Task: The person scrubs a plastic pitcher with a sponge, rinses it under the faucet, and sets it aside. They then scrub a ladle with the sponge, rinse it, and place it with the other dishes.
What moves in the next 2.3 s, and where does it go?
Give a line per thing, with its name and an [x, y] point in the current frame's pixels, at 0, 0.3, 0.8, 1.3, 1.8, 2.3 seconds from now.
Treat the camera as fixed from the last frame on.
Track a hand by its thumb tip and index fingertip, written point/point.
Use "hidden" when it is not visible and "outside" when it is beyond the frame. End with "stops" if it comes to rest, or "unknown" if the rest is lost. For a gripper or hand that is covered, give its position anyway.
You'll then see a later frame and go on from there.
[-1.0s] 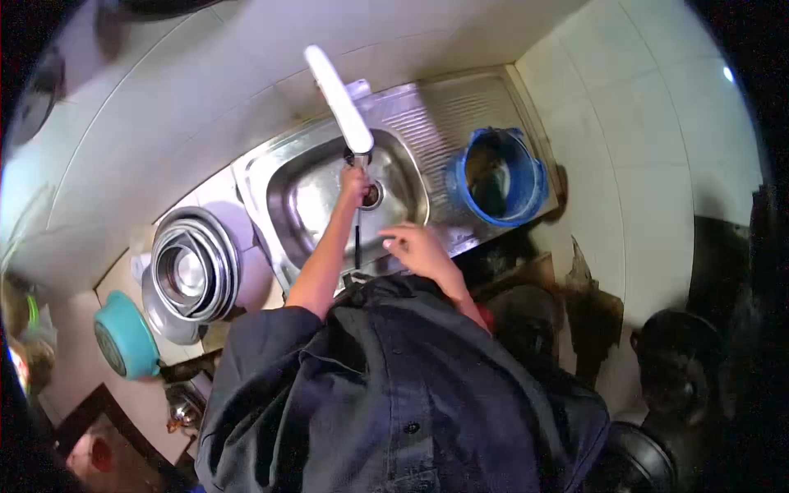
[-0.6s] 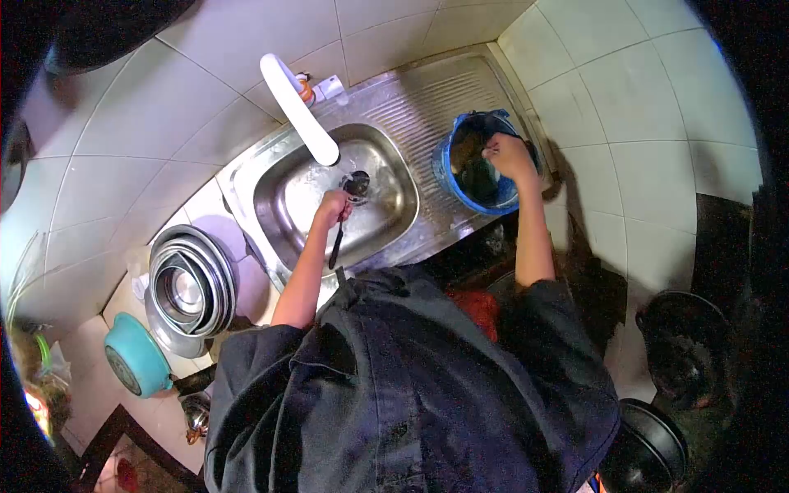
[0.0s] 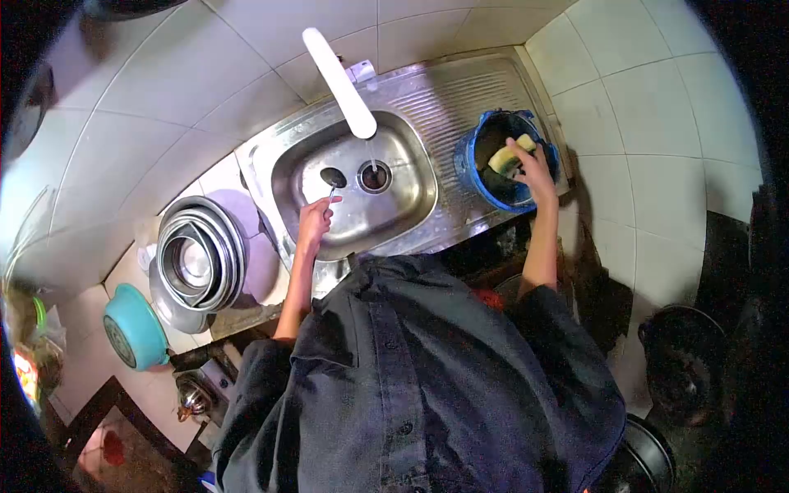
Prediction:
metal ladle with black handle: [323, 212] [308, 216] [314, 240] [292, 233] [290, 225] [302, 230]
yellow and green sponge: [510, 154] [511, 168] [317, 202] [295, 187] [326, 165] [298, 183]
left hand: [328, 201]/[339, 201] [309, 199]/[325, 204] [318, 225]/[330, 235] [296, 222]/[309, 235] [287, 211]/[300, 221] [308, 199]/[314, 202]
right hand: [509, 143]/[522, 143] [518, 151]/[514, 139] [316, 217]/[321, 188] [289, 191]/[294, 176] [321, 153]/[324, 149] [304, 187]/[300, 162]

